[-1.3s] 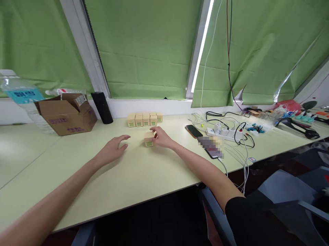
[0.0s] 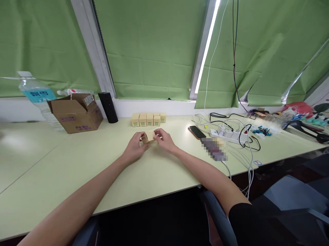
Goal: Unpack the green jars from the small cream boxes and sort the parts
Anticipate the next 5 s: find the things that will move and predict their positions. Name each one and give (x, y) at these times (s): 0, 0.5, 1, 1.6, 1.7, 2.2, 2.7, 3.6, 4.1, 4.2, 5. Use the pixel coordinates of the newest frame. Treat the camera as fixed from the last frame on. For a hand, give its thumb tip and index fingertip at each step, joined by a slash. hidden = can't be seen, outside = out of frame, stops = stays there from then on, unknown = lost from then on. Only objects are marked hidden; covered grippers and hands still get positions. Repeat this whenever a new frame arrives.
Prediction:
left hand: (149, 142)/(147, 135) (150, 145)/(151, 138) (150, 146)/(152, 140) (149, 143)/(147, 139) (148, 142)/(146, 140) (146, 144)/(145, 142) (139, 147)/(143, 142) (151, 147)/(150, 135) (153, 147)/(154, 138) (152, 145)/(152, 137) (148, 144)/(153, 132)
right hand: (155, 136)/(154, 134) (153, 141)/(152, 130) (153, 146)/(152, 129) (151, 140)/(155, 129) (152, 141)/(155, 131) (156, 146)/(151, 134) (157, 145)/(151, 139) (152, 137)/(148, 138) (155, 139)/(154, 132) (157, 136)/(157, 129) (162, 138)/(155, 140)

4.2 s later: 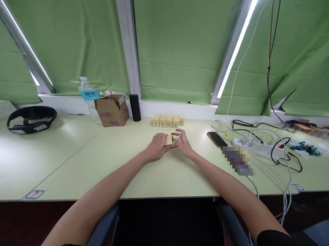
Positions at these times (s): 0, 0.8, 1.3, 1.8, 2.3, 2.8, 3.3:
small cream box: (169, 141) (169, 139) (169, 142) (164, 136) (163, 136) (169, 135) (170, 133)
left hand: (170, 146)/(170, 138) (166, 144)/(171, 133) (167, 146)/(174, 135) (162, 141)/(166, 130) (165, 137)/(162, 127) (164, 133)/(166, 128) (169, 141)/(166, 128)
right hand: (175, 138)/(175, 131) (180, 140)/(173, 141) (172, 139)/(171, 140) (181, 131)/(180, 133) (183, 137)/(180, 137) (172, 135)/(168, 136) (173, 133)/(172, 134)

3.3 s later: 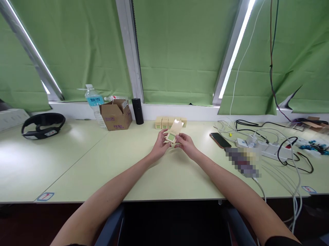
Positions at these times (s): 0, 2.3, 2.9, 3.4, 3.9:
small cream box: (172, 135) (144, 129) (141, 138) (139, 135) (136, 135)
left hand: (172, 143)/(168, 130) (144, 132)/(140, 135) (136, 138)/(138, 134) (134, 136)/(137, 133) (167, 140)/(169, 138)
right hand: (175, 135)/(174, 136) (177, 137)/(179, 134) (186, 133)/(186, 131) (184, 139)/(182, 137) (177, 149)/(176, 139)

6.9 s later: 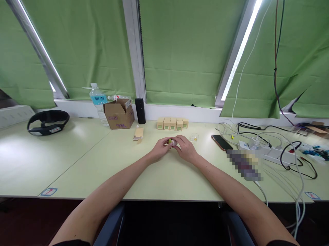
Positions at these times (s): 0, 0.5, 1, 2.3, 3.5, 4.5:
white jar insert: (174, 143) (169, 137) (174, 142) (173, 142) (175, 140) (187, 135)
left hand: (174, 143)/(176, 139) (168, 139)/(169, 132) (175, 141)/(178, 141) (173, 138)/(175, 142) (173, 139)/(175, 136) (169, 142)/(167, 135)
right hand: (174, 145)/(171, 139) (177, 145)/(176, 136) (173, 145)/(171, 138) (175, 143)/(170, 139) (175, 143)/(172, 136) (188, 136)/(185, 132)

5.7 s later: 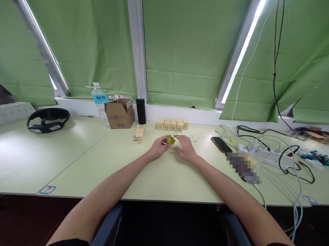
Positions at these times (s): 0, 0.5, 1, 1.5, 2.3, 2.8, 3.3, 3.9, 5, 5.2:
small green jar: (170, 140) (174, 140) (173, 142) (174, 141) (172, 146) (169, 145) (164, 138) stops
left hand: (171, 145)/(172, 137) (171, 139)/(171, 139) (173, 143)/(170, 143) (173, 143)/(174, 141) (175, 151)/(177, 143) (170, 150)/(170, 143) (165, 141)/(163, 136) stops
right hand: (175, 148)/(173, 137) (174, 144)/(173, 136) (173, 145)/(172, 138) (174, 144)/(173, 137) (175, 146)/(173, 147) (177, 142)/(174, 143) (181, 141)/(178, 143) (179, 142)/(177, 138) (185, 142)/(180, 136) (183, 143)/(179, 136)

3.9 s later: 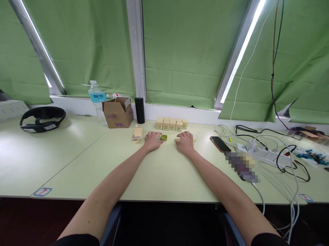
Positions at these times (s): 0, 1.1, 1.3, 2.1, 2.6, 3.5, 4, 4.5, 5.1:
small cream box: (178, 126) (178, 126) (178, 126) (178, 126) (178, 126) (178, 126) (179, 126) (179, 126) (175, 152)
left hand: (163, 141)/(162, 135) (163, 140)/(162, 136) (163, 140)/(162, 136) (163, 140)/(161, 136) (163, 140)/(162, 136) (161, 141)/(161, 135) (158, 140)/(160, 134) (157, 138)/(161, 133) (171, 160)/(176, 141)
right hand: (178, 142)/(176, 138) (184, 142)/(179, 136) (183, 143)/(179, 136) (177, 140)/(175, 142) (194, 133)/(193, 130) (192, 131)/(190, 127) (182, 132)/(179, 125) (182, 126)/(179, 122) (182, 149)/(176, 142)

